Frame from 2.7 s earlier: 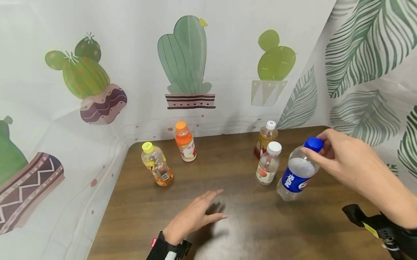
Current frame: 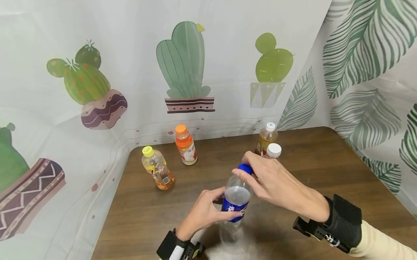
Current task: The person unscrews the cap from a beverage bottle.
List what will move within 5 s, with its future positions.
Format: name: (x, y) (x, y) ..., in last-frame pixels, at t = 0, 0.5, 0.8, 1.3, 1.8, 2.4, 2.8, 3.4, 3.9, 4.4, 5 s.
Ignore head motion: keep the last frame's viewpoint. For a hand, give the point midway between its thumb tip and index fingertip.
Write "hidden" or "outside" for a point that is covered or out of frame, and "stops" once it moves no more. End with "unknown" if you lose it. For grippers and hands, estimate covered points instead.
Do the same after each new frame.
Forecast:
clear Pepsi bottle with blue label: (236, 202) (234, 201) (233, 192) (233, 187) (232, 186) (234, 189) stops
left hand: (236, 203) (235, 204) (234, 195) (232, 188) (232, 188) (234, 193) stops
right hand: (236, 172) (236, 178) (242, 160) (243, 168) (241, 165) (238, 169) (238, 169) (245, 171) stops

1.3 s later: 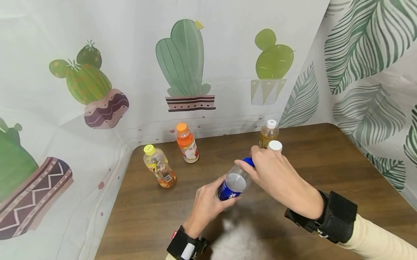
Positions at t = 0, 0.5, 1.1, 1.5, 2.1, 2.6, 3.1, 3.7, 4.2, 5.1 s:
clear Pepsi bottle with blue label: (233, 185) (232, 184) (233, 187) (235, 189) (235, 188) (235, 188) (236, 188) (236, 188) (237, 191) (238, 192)
left hand: (232, 186) (233, 185) (235, 190) (236, 192) (236, 188) (236, 189) (236, 190) (237, 189) (239, 192) (240, 193)
right hand: (242, 165) (240, 163) (237, 167) (237, 166) (244, 168) (242, 168) (242, 171) (244, 170) (243, 173) (234, 169)

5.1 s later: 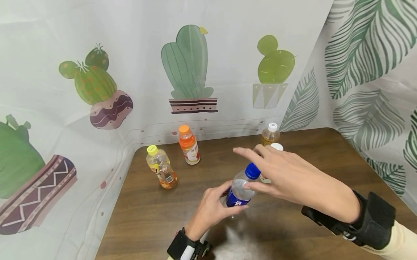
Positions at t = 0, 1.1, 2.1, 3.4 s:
clear Pepsi bottle with blue label: (240, 193) (237, 189) (237, 189) (234, 185)
blue bottle cap: (253, 170) (251, 168) (253, 166) (316, 168)
left hand: (241, 193) (238, 190) (238, 190) (233, 187)
right hand: (236, 168) (246, 172) (248, 172) (307, 170)

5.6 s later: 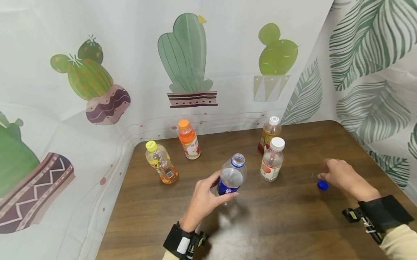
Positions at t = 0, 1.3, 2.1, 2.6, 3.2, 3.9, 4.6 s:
clear Pepsi bottle with blue label: (231, 179) (233, 178) (236, 180) (251, 182) (291, 174) (328, 153) (331, 147)
left hand: (231, 182) (235, 180) (238, 183) (236, 178) (231, 174) (227, 172) (222, 170)
right hand: (319, 173) (236, 162) (239, 164) (254, 162) (300, 152) (346, 128) (347, 125)

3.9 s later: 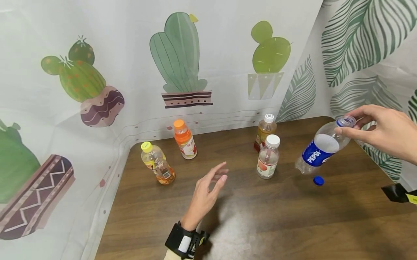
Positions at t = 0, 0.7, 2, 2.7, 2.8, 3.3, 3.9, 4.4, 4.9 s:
clear bottle with peach label: (268, 160) (268, 160) (268, 160) (268, 160) (268, 160) (268, 160) (267, 157) (265, 158) (251, 164)
wide white bottle cap: (273, 141) (273, 141) (273, 141) (273, 141) (273, 141) (273, 141) (273, 140) (272, 139) (258, 144)
right hand: (339, 124) (340, 121) (333, 122) (312, 111) (302, 113) (273, 131) (267, 141) (266, 141) (253, 147)

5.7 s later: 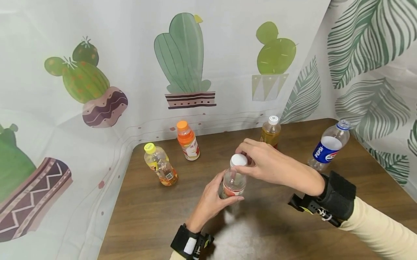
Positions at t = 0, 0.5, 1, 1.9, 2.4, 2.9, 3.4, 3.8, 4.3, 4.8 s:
right hand: (233, 164) (234, 162) (235, 160) (235, 165) (235, 167) (244, 162) (240, 164) (239, 166) (239, 170) (240, 158)

